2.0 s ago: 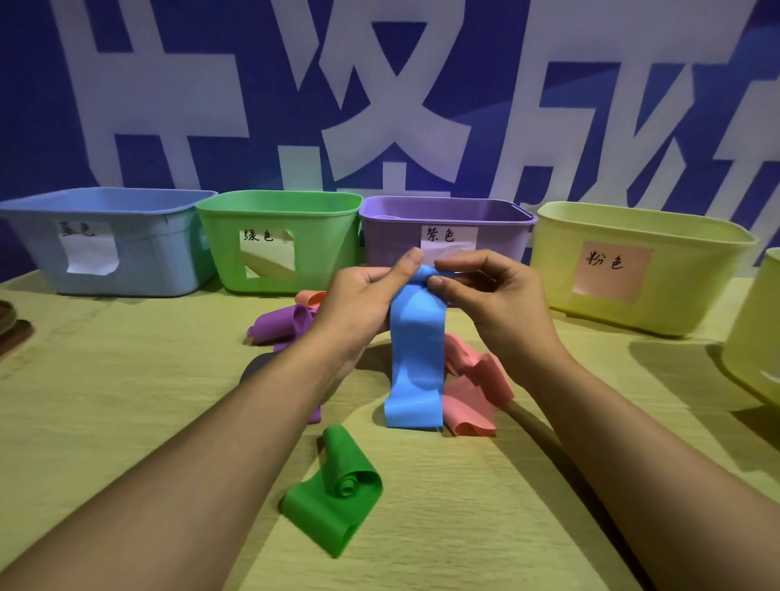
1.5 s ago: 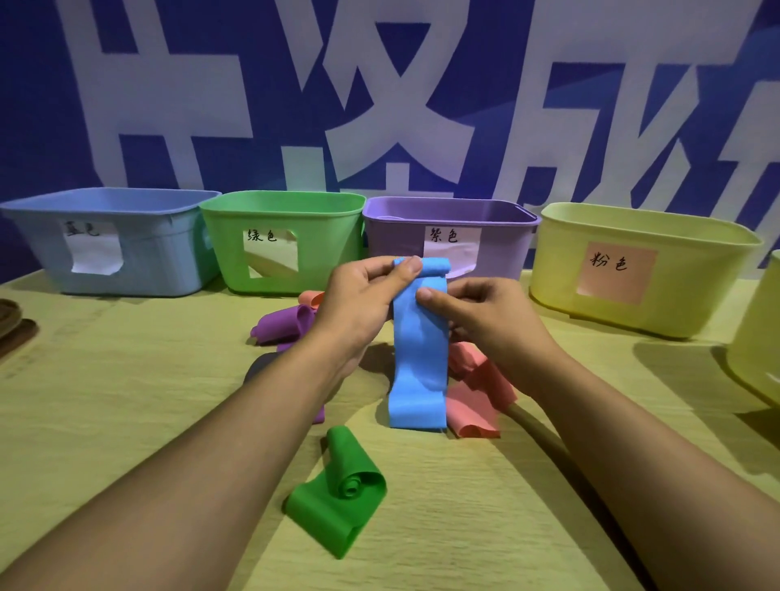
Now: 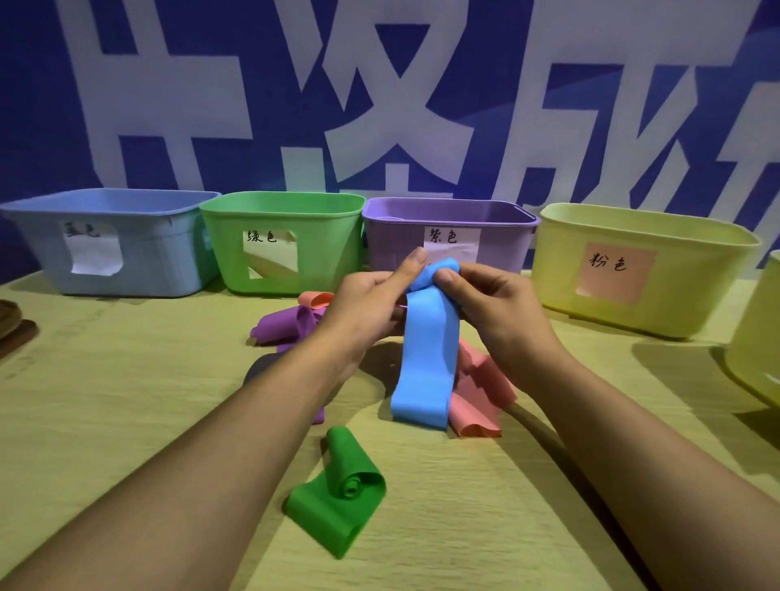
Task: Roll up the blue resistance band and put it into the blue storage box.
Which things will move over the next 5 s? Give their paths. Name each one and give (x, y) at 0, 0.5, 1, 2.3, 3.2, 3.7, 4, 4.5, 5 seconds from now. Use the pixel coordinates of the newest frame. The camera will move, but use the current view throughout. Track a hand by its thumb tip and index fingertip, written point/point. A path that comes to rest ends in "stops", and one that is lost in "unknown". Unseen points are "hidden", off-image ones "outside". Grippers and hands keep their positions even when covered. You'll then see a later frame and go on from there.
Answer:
blue resistance band: (429, 344) (429, 341) (434, 340) (428, 317) (441, 311) (425, 307) (430, 303) stops
left hand: (422, 254)/(430, 286) (422, 270)/(419, 276) (434, 296)/(428, 278) (427, 266)/(432, 289) (439, 287)/(441, 287) (425, 259)/(434, 300) (430, 271)/(435, 299) (439, 302)/(441, 307) (434, 286)/(442, 295)
right hand: (443, 275)/(433, 264) (437, 273)/(424, 294) (445, 264)/(433, 296) (447, 261)/(429, 270) (447, 265)/(441, 284) (433, 281)/(434, 278) (454, 255)/(437, 291) (439, 264)/(439, 307) (438, 269)/(439, 297)

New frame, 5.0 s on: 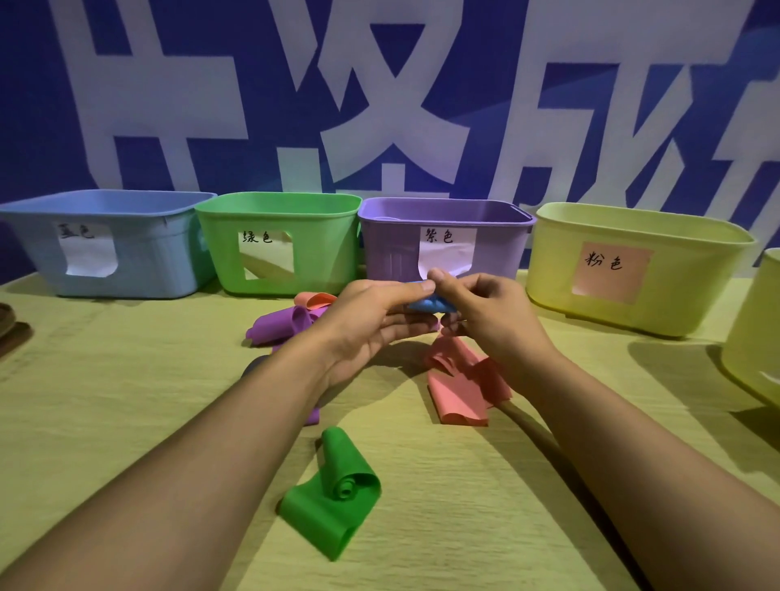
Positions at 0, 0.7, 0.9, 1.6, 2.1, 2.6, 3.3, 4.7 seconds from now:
blue resistance band: (431, 303) (410, 303) (410, 301) (426, 285) (420, 288) (417, 273) (376, 252) hidden
left hand: (429, 286)/(438, 295) (420, 270)/(420, 294) (420, 269)/(420, 293) (421, 277)/(420, 287) (427, 299)/(423, 275) (422, 265)/(429, 267) (379, 245)/(391, 258) (157, 164)/(157, 205)
right hand: (434, 269)/(435, 297) (417, 298)/(419, 293) (418, 294)/(422, 290) (426, 288)/(426, 272) (439, 271)/(425, 297) (431, 276)/(423, 273) (398, 276)/(397, 245) (357, 320)/(359, 296)

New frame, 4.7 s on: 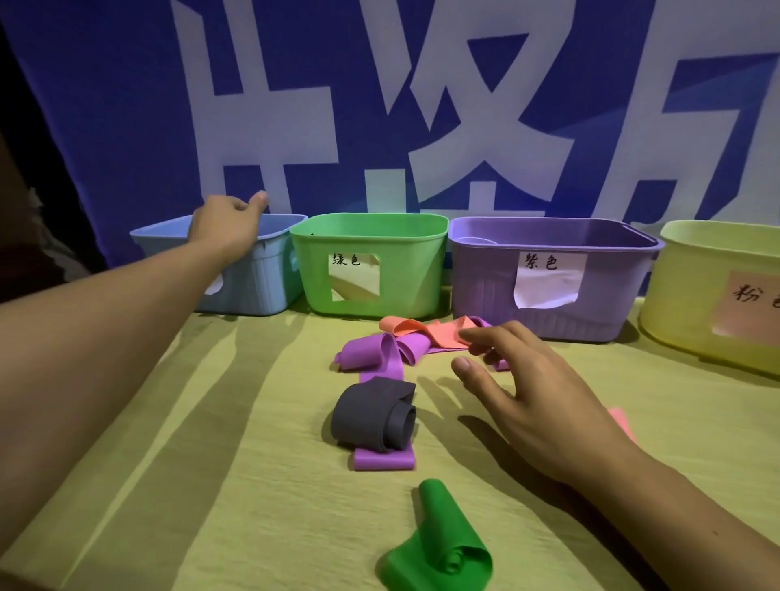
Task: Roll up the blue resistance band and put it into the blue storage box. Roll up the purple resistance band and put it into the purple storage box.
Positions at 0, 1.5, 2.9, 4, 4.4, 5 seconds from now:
purple resistance band: (380, 368) (552, 281) (542, 301) (610, 312) (563, 277) (543, 366)
left hand: (261, 192)/(258, 229) (506, 205)/(501, 222) (416, 272)/(413, 272) (561, 103)/(557, 93) (504, 64)/(489, 62) (494, 190)/(487, 180)
right hand: (459, 360)/(455, 328) (524, 301)/(507, 289) (695, 273)/(662, 290) (532, 334)/(498, 327) (513, 451)/(496, 449) (549, 518)/(637, 583)

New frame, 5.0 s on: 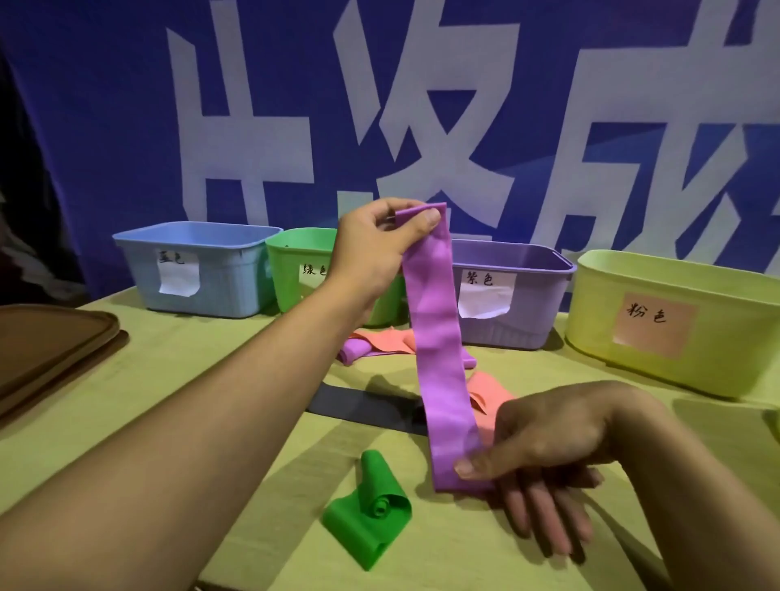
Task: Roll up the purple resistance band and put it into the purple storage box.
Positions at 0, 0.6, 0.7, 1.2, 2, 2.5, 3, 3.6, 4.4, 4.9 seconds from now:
purple resistance band: (439, 347) (450, 387) (452, 391) (450, 396) (451, 395) (452, 398) (452, 398) (451, 395) (456, 401) (455, 403)
left hand: (432, 220)/(427, 211) (465, 292)/(469, 275) (466, 299)/(471, 278) (462, 312)/(461, 281) (456, 304)/(459, 290) (460, 320)/(461, 296) (453, 295)/(459, 305) (453, 299)/(453, 293) (458, 322)/(456, 296) (449, 292)/(460, 320)
right hand: (453, 470)/(518, 520) (496, 285)/(479, 282) (491, 289)/(479, 282) (478, 302)/(473, 296) (480, 303)/(477, 294) (477, 305)/(465, 312) (475, 312)/(470, 305) (490, 297)/(455, 309) (481, 305)/(461, 315) (473, 315)/(458, 309)

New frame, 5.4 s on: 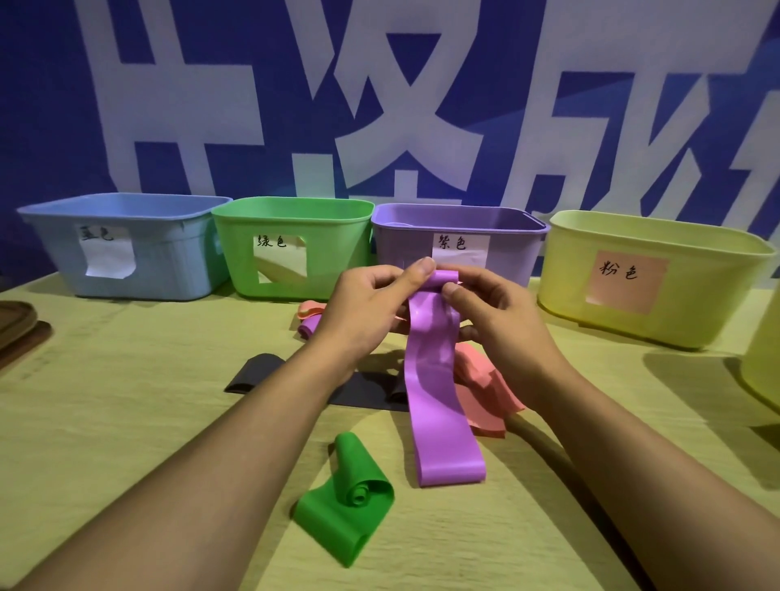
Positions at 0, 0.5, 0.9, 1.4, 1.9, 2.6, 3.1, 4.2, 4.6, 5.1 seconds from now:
purple resistance band: (434, 377) (437, 377) (441, 370) (440, 363) (439, 365) (444, 363) (438, 367) (445, 365) (451, 354) (443, 344)
left hand: (427, 264)/(432, 286) (430, 267)/(434, 267) (433, 264)/(430, 255) (434, 273)/(428, 247) (432, 276)/(432, 252) (437, 290)/(429, 262) (431, 257)/(408, 319) (446, 278)/(438, 302) (435, 287)/(436, 293) (430, 259)/(432, 314)
right hand: (449, 285)/(434, 270) (453, 268)/(421, 282) (459, 271)/(433, 274) (457, 281)/(440, 265) (460, 270)/(440, 262) (455, 282)/(442, 271) (439, 292)/(428, 278) (450, 274)/(434, 304) (447, 282)/(438, 290) (440, 293)/(435, 281)

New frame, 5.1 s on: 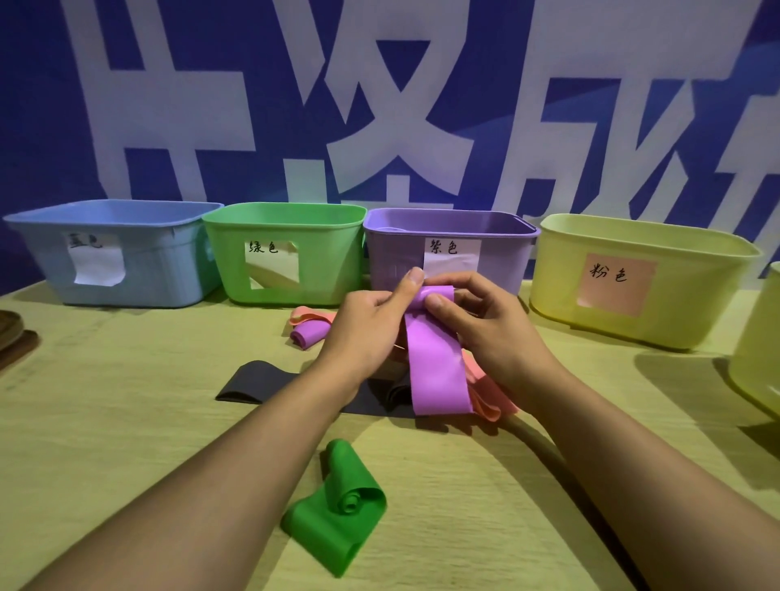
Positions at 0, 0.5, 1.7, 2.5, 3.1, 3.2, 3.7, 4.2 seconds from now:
purple resistance band: (435, 349) (440, 346) (423, 317) (441, 317) (430, 306) (424, 302) (426, 295) (442, 303)
left hand: (421, 264)/(424, 318) (436, 265)/(435, 308) (426, 257)/(430, 292) (436, 298)/(432, 302) (432, 280)/(431, 296) (419, 265)/(431, 297) (421, 267)/(437, 309) (444, 303)/(441, 313)
right hand: (432, 298)/(426, 286) (460, 261)/(446, 328) (436, 294)/(429, 273) (463, 261)/(438, 309) (441, 281)/(436, 296) (434, 290)/(433, 291) (432, 289)/(429, 280) (460, 261)/(451, 331)

